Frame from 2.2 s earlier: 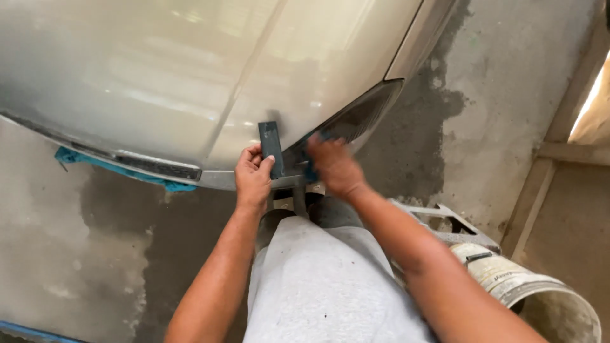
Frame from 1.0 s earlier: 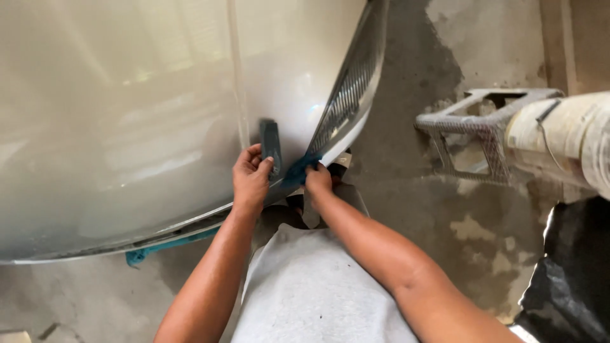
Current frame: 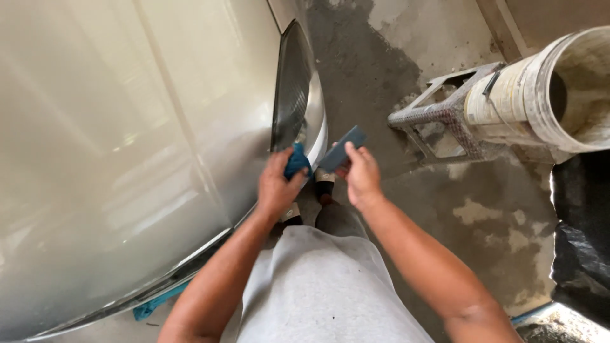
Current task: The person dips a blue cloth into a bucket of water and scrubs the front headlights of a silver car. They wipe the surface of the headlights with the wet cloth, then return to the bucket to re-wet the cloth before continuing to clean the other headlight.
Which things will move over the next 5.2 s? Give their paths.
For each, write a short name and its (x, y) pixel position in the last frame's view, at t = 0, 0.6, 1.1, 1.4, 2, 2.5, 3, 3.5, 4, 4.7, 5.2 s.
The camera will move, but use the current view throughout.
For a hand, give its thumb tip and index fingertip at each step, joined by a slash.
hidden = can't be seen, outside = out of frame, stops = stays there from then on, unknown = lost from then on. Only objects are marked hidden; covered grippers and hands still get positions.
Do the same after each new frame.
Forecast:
crumpled blue cloth: (297, 163) (307, 40) (311, 140) (301, 81) (258, 58) stops
dark gray folded sandpaper: (341, 150) (363, 143) (372, 148) (358, 144) (312, 85) (289, 114) (289, 121) (287, 123) (290, 116) (306, 69) (303, 82)
left hand: (305, 171)/(292, 146) (317, 67)/(319, 44) (302, 151)/(311, 135) (289, 111)/(301, 90) (260, 84)/(256, 47) (267, 79)/(258, 47) stops
right hand: (349, 145)/(342, 147) (368, 135)/(359, 138) (374, 144)/(367, 144) (357, 140)/(354, 141) (307, 95)/(313, 73) (287, 122)/(290, 106) (289, 131)/(287, 112) (287, 137)/(282, 116) (288, 127)/(285, 106) (305, 85)/(301, 67) (304, 96)/(293, 75)

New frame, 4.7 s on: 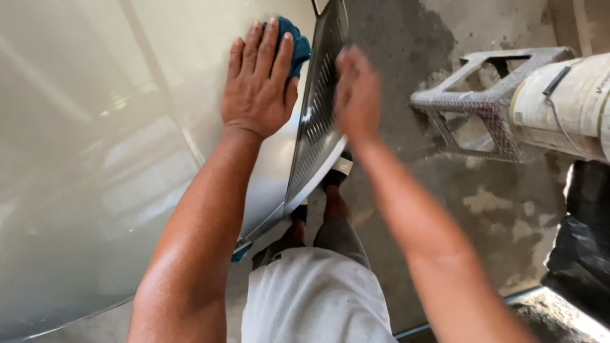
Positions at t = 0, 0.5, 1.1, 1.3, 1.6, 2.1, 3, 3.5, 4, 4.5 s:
dark gray folded sandpaper: (346, 62) (341, 79) (348, 77) (354, 75) (333, 114) (344, 125) (354, 94) (353, 83) (348, 118) (306, 151)
right hand: (342, 82)/(340, 59) (340, 97)/(330, 72) (346, 91)/(343, 73) (351, 97)/(356, 72) (316, 124)/(346, 99) (338, 120)/(354, 110) (353, 95)/(353, 82) (355, 86)/(353, 77) (340, 117)/(356, 101) (286, 186)/(307, 149)

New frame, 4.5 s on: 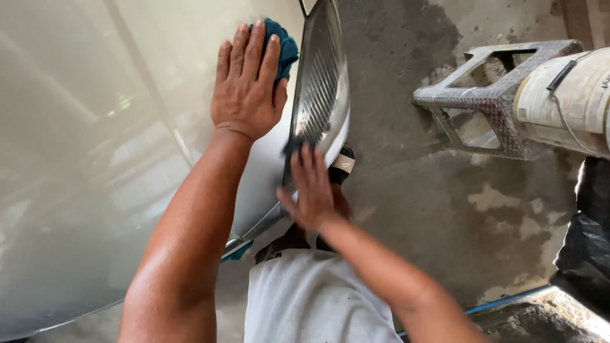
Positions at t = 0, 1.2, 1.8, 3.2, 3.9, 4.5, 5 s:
dark gray folded sandpaper: (298, 151) (298, 158) (315, 145) (333, 133) (306, 149) (306, 137) (306, 138)
right hand: (279, 186)/(299, 149) (284, 188)/(300, 152) (294, 163)/(329, 134) (343, 128)/(329, 125) (282, 174)/(313, 141) (283, 167)/(304, 128) (293, 165)/(303, 127)

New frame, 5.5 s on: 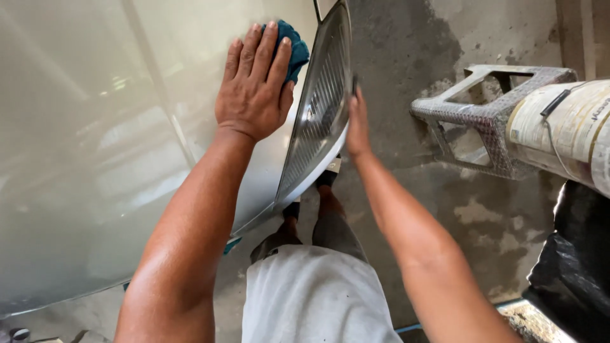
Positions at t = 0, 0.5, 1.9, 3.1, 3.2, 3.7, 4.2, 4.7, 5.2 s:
dark gray folded sandpaper: (356, 90) (354, 92) (323, 88) (335, 92) (313, 146) (349, 98) (350, 114) (344, 114) (323, 129)
right hand: (356, 83)/(354, 65) (363, 84)/(355, 74) (295, 105)/(314, 66) (312, 101)/(342, 67) (293, 160)/(323, 128) (343, 106)/(357, 93) (374, 107)/(349, 97) (356, 110)/(337, 102) (321, 120)/(347, 112)

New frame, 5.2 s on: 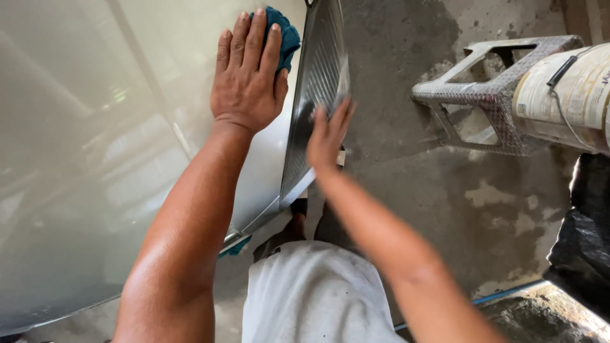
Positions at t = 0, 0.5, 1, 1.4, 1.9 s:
crumpled blue cloth: (278, 37) (279, 38) (281, 47) (288, 168) (289, 226)
dark gray folded sandpaper: (322, 118) (322, 113) (313, 135) (347, 163) (374, 223)
left hand: (283, 70)/(273, 24) (284, 71)/(274, 26) (287, 82)/(281, 42) (282, 190)/(293, 169) (292, 226)/(286, 204)
right hand: (320, 109)/(346, 100) (310, 111)/(341, 89) (303, 157)/(304, 132) (346, 170)/(345, 147) (382, 230)/(383, 198)

